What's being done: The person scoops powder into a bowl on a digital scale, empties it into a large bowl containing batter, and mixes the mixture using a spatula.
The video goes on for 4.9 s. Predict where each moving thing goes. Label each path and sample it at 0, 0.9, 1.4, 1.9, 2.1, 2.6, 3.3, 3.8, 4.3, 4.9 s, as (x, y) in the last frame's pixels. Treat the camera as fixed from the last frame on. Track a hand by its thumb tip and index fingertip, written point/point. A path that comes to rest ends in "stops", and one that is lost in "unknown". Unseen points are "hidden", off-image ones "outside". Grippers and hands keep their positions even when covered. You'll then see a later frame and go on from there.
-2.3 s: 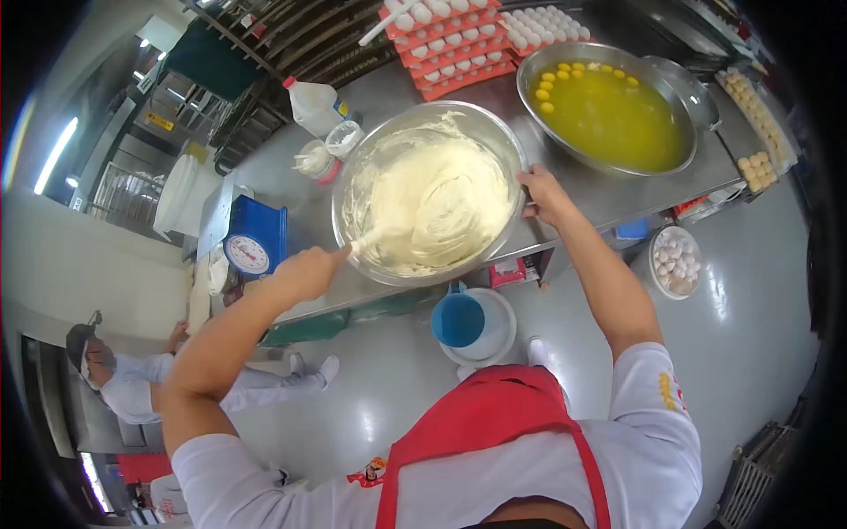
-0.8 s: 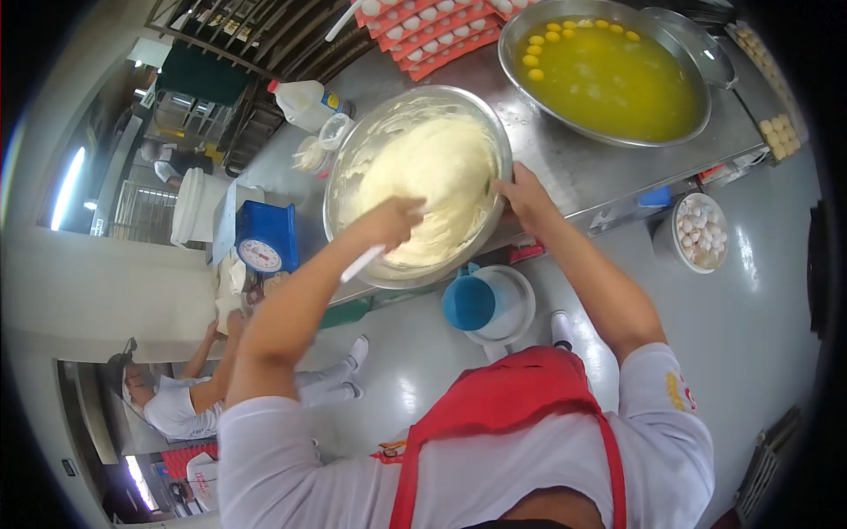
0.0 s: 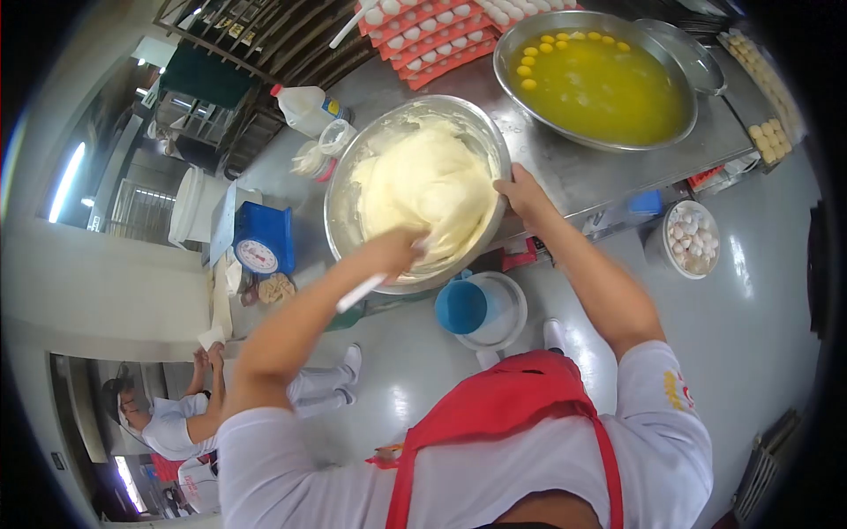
large steel bowl of batter: (418, 193) (419, 199) (421, 197) (416, 190) (411, 198) (422, 193) (417, 194) (406, 180) (408, 192) (425, 194)
white mixing spatula: (401, 258) (408, 240) (389, 217) (355, 246) (405, 243) (389, 207) (420, 233) (433, 240) (441, 219) (447, 222)
left hand: (421, 253)/(424, 231) (423, 229)/(428, 211) (401, 203)/(406, 190) (364, 240)/(364, 221) (423, 226)/(425, 209) (400, 203)/(403, 189) (440, 227)/(441, 207) (448, 213)/(444, 194) (447, 213)/(453, 195) (453, 218)/(455, 202)
right hand: (494, 179)/(493, 175) (493, 195)/(494, 191) (484, 229)/(486, 226) (493, 212)/(498, 209) (486, 203)/(487, 193) (485, 235)/(486, 229) (493, 205)/(494, 183) (523, 188)/(532, 183) (498, 182)/(507, 155) (514, 168)/(515, 138)

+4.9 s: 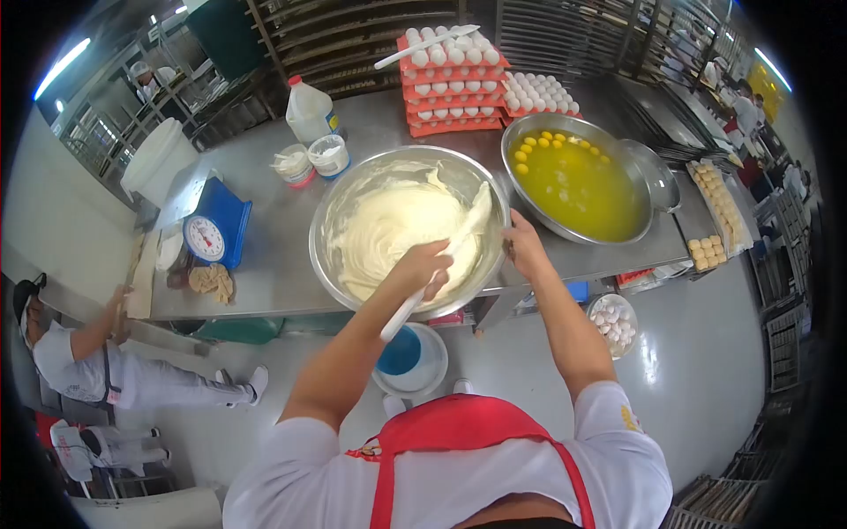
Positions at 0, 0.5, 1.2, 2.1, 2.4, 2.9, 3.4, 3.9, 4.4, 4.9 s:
white mixing spatula: (441, 262) (415, 235) (419, 244) (437, 254) (454, 269) (424, 242) (466, 269) (447, 251) (431, 246) (465, 270)
left hand: (451, 259)/(450, 247) (425, 225)/(430, 229) (431, 239)/(424, 227) (448, 237)/(449, 235) (456, 244)/(460, 259) (436, 231)/(435, 224) (474, 260)/(470, 258) (456, 236)/(453, 240) (433, 229)/(437, 241) (479, 269)/(482, 256)
right hand: (498, 233)/(501, 209) (498, 268)/(503, 247) (492, 266)/(498, 246) (494, 249)/(504, 234) (498, 230)/(503, 217) (498, 271)/(503, 258) (506, 237)/(504, 231) (496, 260)/(508, 240) (499, 264)/(506, 249) (504, 237)/(509, 220)

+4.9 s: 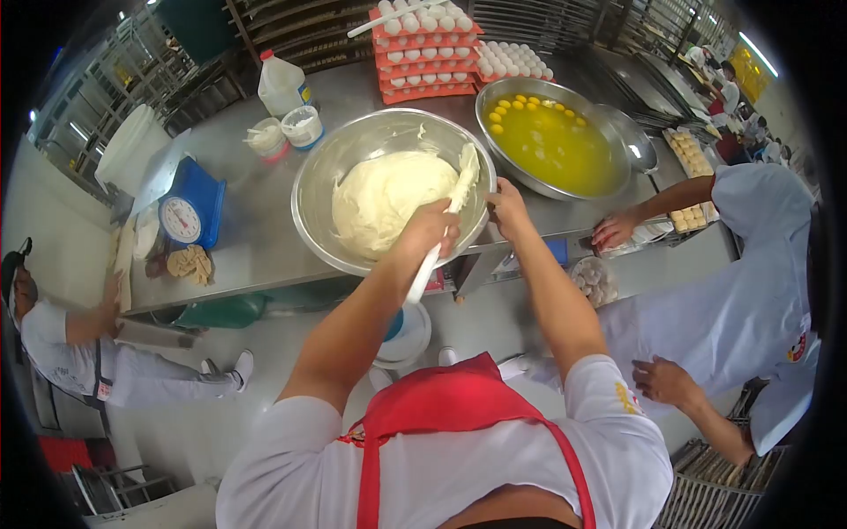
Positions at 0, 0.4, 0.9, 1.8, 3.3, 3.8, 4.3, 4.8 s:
large steel bowl of batter: (393, 193) (395, 192) (397, 193) (389, 190) (377, 193) (379, 196) (378, 197) (359, 198)
white mixing spatula: (445, 224) (446, 215) (417, 198) (450, 205) (445, 199) (409, 185) (337, 259) (337, 259)
left hand: (458, 220)/(461, 209) (458, 209)/(451, 194) (423, 186)/(425, 183) (462, 199)/(458, 194) (449, 186)/(448, 182) (409, 172)/(408, 174) (306, 205)/(297, 194) (251, 219)/(277, 210)
right hand: (482, 192)/(485, 177) (483, 195)/(486, 181) (479, 223)/(486, 217) (482, 194)/(488, 182) (471, 189)/(473, 179) (463, 209)/(465, 194) (470, 206)/(473, 194) (460, 260)/(473, 234)

